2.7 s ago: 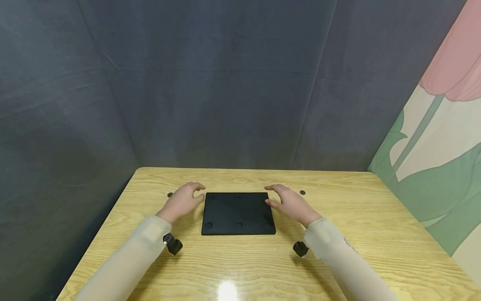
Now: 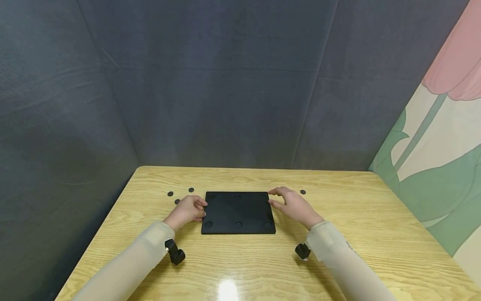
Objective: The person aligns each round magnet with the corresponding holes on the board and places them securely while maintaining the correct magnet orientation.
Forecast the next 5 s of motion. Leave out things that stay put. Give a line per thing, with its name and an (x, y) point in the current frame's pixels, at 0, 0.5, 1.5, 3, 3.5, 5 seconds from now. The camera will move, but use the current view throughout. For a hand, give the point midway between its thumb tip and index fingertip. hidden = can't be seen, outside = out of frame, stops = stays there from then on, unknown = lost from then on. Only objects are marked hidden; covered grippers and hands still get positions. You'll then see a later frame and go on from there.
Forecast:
right hand: (274, 198) (273, 198) (280, 187) (293, 181) (292, 189) (292, 198)

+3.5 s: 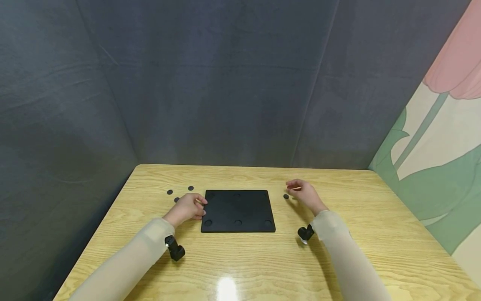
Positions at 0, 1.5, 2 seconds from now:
right hand: (292, 188) (291, 197) (291, 198)

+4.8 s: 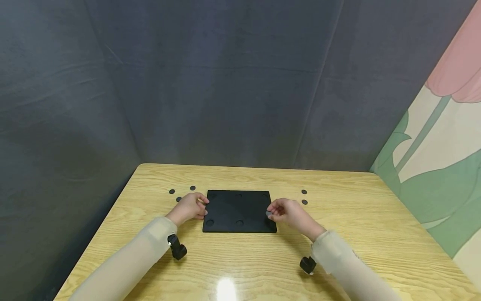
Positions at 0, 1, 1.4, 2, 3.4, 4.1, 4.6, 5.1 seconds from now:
small round dark magnet: (268, 213) (270, 223) stops

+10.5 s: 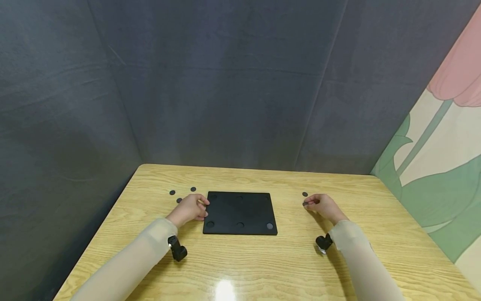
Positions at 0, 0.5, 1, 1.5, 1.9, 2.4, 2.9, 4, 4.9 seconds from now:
small round dark magnet: (305, 204) (305, 204) (305, 204) (302, 205) (299, 201) (289, 197) (281, 193) (269, 192) (266, 196)
right hand: (310, 205) (310, 206) (310, 206) (308, 206) (305, 203) (295, 199) (286, 194) (275, 193) (271, 197)

